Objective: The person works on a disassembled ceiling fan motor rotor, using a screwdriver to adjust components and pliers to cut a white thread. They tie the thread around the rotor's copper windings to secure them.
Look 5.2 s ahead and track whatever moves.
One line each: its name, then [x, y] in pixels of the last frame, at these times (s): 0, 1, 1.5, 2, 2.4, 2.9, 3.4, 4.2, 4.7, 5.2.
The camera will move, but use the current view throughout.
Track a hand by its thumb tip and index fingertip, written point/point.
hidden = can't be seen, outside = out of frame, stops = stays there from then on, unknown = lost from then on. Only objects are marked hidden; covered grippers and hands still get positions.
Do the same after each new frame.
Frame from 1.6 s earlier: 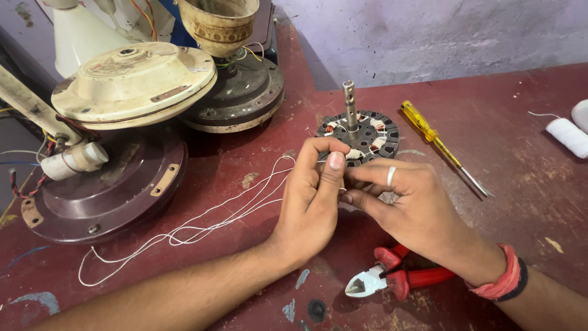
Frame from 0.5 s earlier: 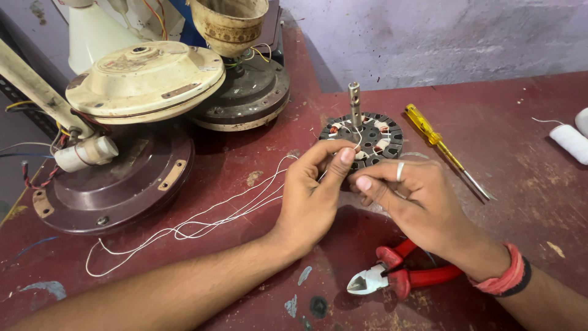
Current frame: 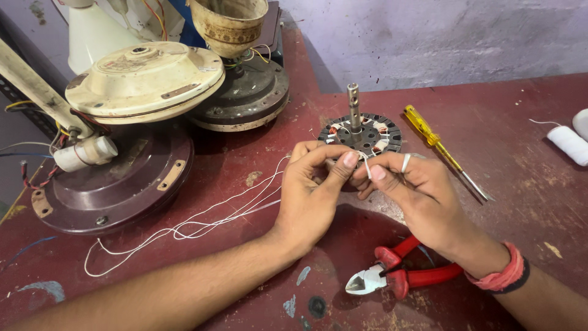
left hand: [353, 158]/[353, 154] [343, 157]/[345, 165] [354, 167]/[358, 172] [361, 173]/[364, 174] [355, 166]/[358, 165] [353, 172]/[353, 165] [356, 170]/[356, 163] [345, 173]/[351, 164] [351, 172]/[357, 163] [356, 176]/[358, 166]
right hand: [376, 172]/[357, 175] [382, 164]/[373, 147] [370, 182]/[359, 166] [377, 168]/[370, 161] [368, 181]/[364, 168] [366, 198]/[365, 184] [368, 204]/[363, 191] [370, 197]/[362, 184] [371, 192]/[361, 181] [368, 181]/[359, 172]

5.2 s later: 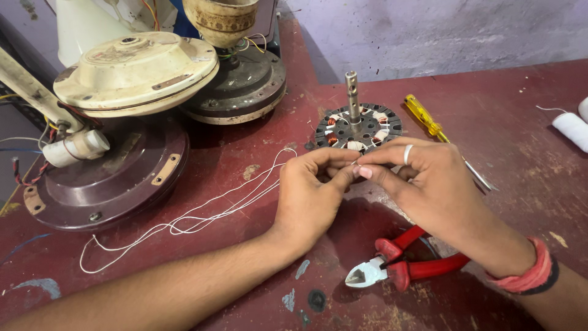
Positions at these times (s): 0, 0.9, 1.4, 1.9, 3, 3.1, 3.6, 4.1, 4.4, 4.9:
left hand: [356, 168]/[358, 157] [359, 169]/[354, 169] [357, 167]/[358, 161] [355, 163]/[355, 163] [355, 163]/[355, 167] [354, 163]/[356, 168] [357, 162]/[361, 168] [350, 165]/[359, 167] [344, 165]/[359, 163] [349, 167]/[364, 165]
right hand: [368, 172]/[359, 163] [373, 168]/[373, 128] [373, 165]/[392, 129] [372, 165]/[395, 131] [375, 159]/[391, 136] [374, 159]/[386, 140] [372, 168]/[367, 155] [381, 155]/[375, 150] [383, 153]/[379, 149] [385, 160]/[385, 159]

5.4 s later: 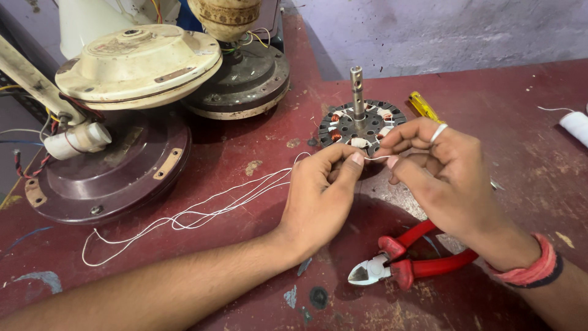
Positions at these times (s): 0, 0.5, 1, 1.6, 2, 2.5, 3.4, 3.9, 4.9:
left hand: [357, 157]/[364, 163] [359, 153]/[363, 159] [354, 164]/[363, 166] [359, 169]/[350, 154] [356, 161]/[352, 172] [360, 154]/[367, 163] [365, 159]/[370, 152] [371, 160]/[372, 155] [365, 159]/[376, 152]
right hand: [392, 157]/[385, 145] [381, 165]/[378, 148] [382, 168]/[381, 154] [380, 168]/[388, 164] [388, 159]/[390, 145] [380, 170]/[378, 153] [380, 163]/[376, 149] [386, 161]/[370, 143] [377, 159]/[366, 140]

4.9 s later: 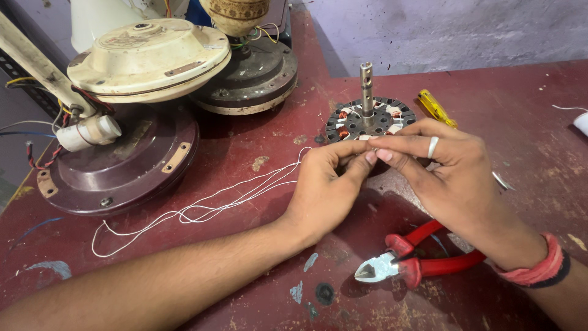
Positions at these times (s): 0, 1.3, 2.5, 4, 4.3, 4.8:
left hand: [371, 156]/[382, 149] [374, 154]/[376, 158] [370, 157]/[369, 155] [370, 153]/[373, 154] stops
right hand: [384, 156]/[373, 137] [385, 158]/[382, 151] [382, 164]/[380, 153] [386, 161]/[385, 147] stops

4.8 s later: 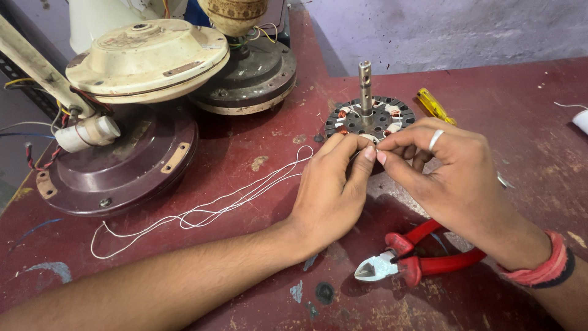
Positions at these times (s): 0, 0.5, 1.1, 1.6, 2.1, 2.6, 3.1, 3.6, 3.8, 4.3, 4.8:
left hand: [372, 149]/[372, 150] [372, 148]/[369, 152] [365, 140]/[363, 145] [360, 143]/[360, 148] [371, 153]/[374, 164] [377, 152]/[385, 158] [374, 157]/[377, 161] [371, 158]/[371, 157] [371, 159]/[371, 163] [373, 170]/[382, 167] [376, 177]/[380, 176]
right hand: [383, 159]/[383, 147] [388, 155]/[389, 148] [395, 152]/[396, 146] [398, 153]/[404, 145] [401, 143]/[402, 136] [395, 152]/[393, 138] [391, 156]/[388, 136] [390, 157]/[382, 137] [388, 158]/[380, 144] [389, 161]/[388, 150] [388, 172]/[390, 158]

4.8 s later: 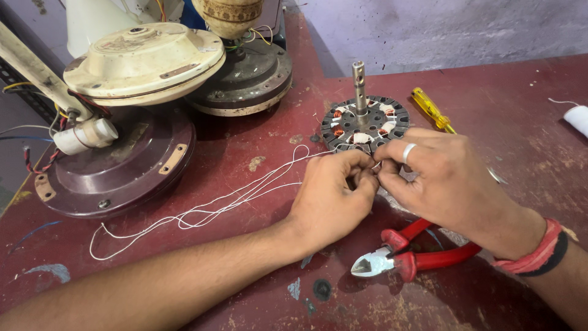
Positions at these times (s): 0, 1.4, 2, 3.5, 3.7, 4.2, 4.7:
left hand: [371, 176]/[375, 175] [356, 160]/[365, 158] [357, 158]/[367, 160] [360, 159]/[369, 157] [360, 160]/[370, 158] [364, 170]/[375, 166] [364, 165]/[377, 164]
right hand: [382, 170]/[384, 156] [383, 166]/[381, 152] [390, 167]/[376, 154] [378, 171]/[369, 150] [376, 172]/[372, 153] [377, 177]/[385, 163] [381, 165]/[386, 158]

